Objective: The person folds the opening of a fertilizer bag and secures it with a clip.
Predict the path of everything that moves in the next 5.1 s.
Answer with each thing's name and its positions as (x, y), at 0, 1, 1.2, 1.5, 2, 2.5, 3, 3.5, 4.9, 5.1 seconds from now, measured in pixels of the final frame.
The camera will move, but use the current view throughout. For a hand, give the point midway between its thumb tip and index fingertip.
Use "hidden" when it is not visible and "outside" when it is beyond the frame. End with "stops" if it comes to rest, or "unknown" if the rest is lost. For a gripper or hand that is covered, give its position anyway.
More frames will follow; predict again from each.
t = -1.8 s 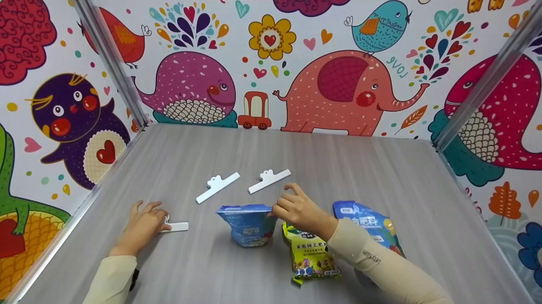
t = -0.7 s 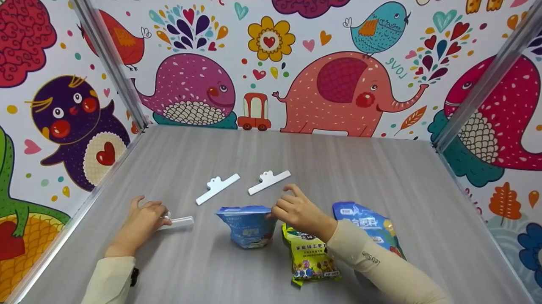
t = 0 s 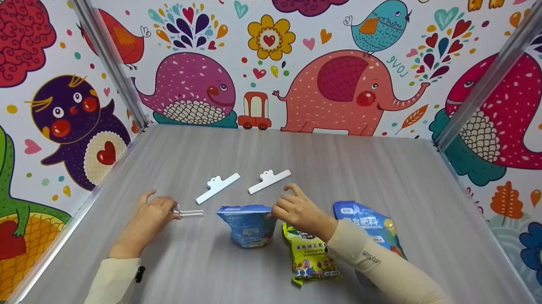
white bag clip: (177, 213) (183, 208) (184, 206) (187, 204) (197, 206) (209, 208) (219, 210) (228, 213) (234, 212) (236, 211)
left hand: (177, 217) (183, 212) (184, 209) (186, 207) (196, 209) (208, 211) (219, 215) (228, 219) (232, 217) (235, 216)

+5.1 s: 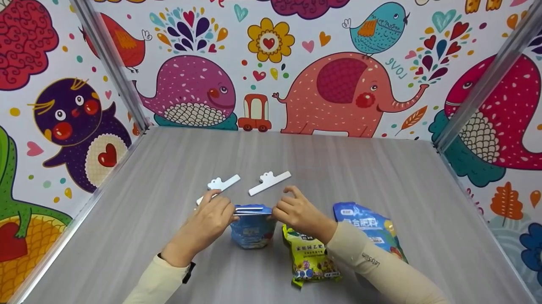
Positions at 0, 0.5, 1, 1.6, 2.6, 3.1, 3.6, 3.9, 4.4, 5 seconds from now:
left hand: (235, 217) (241, 218) (243, 217) (244, 215) (233, 212) (223, 211) stops

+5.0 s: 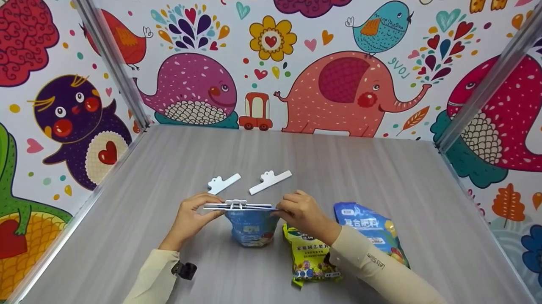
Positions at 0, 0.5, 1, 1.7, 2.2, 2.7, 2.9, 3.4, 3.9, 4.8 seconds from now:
white bag clip: (237, 206) (238, 203) (238, 200) (239, 198) (240, 196) (242, 193) (243, 193) (243, 194) (240, 201) (237, 208)
light blue fertilizer bag: (252, 226) (253, 226) (252, 224) (253, 223) (253, 222) (254, 221) (254, 222) (253, 227) (248, 235) (244, 242)
left hand: (223, 213) (224, 211) (225, 208) (227, 205) (227, 203) (230, 199) (230, 200) (229, 202) (229, 209) (226, 216)
right hand: (273, 217) (274, 215) (275, 213) (276, 210) (277, 206) (281, 203) (281, 203) (281, 205) (279, 211) (274, 218)

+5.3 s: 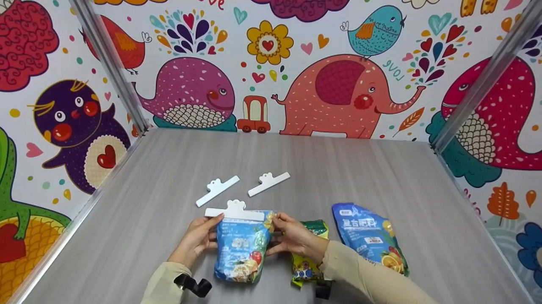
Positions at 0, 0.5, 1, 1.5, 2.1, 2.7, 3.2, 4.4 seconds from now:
left hand: (224, 221) (223, 224) (222, 228) (222, 232) (222, 234) (219, 235) (225, 235) (227, 229)
right hand: (273, 223) (268, 225) (266, 229) (267, 230) (268, 231) (268, 235) (269, 237) (278, 229)

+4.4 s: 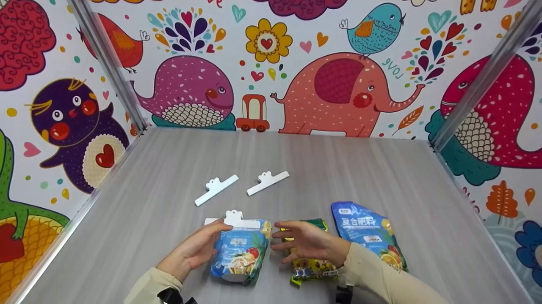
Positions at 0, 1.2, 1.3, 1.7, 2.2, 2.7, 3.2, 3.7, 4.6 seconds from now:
left hand: (226, 228) (244, 206) (247, 206) (261, 211) (277, 220) (289, 222) (289, 221) (291, 223) (287, 226)
right hand: (277, 228) (306, 209) (309, 209) (319, 209) (323, 212) (321, 214) unknown

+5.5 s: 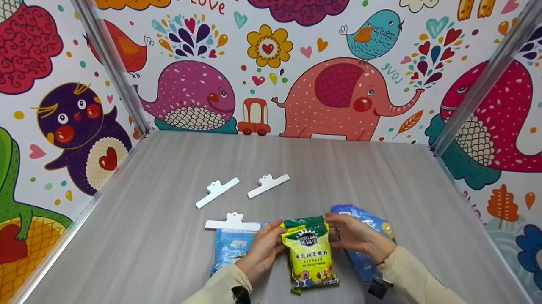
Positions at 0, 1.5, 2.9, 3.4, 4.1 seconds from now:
yellow-green fertilizer bag: (309, 253) (312, 257) (311, 257) (310, 248) (307, 233)
left hand: (284, 228) (289, 232) (290, 233) (291, 226) (289, 215)
right hand: (325, 220) (327, 233) (329, 233) (329, 228) (327, 217)

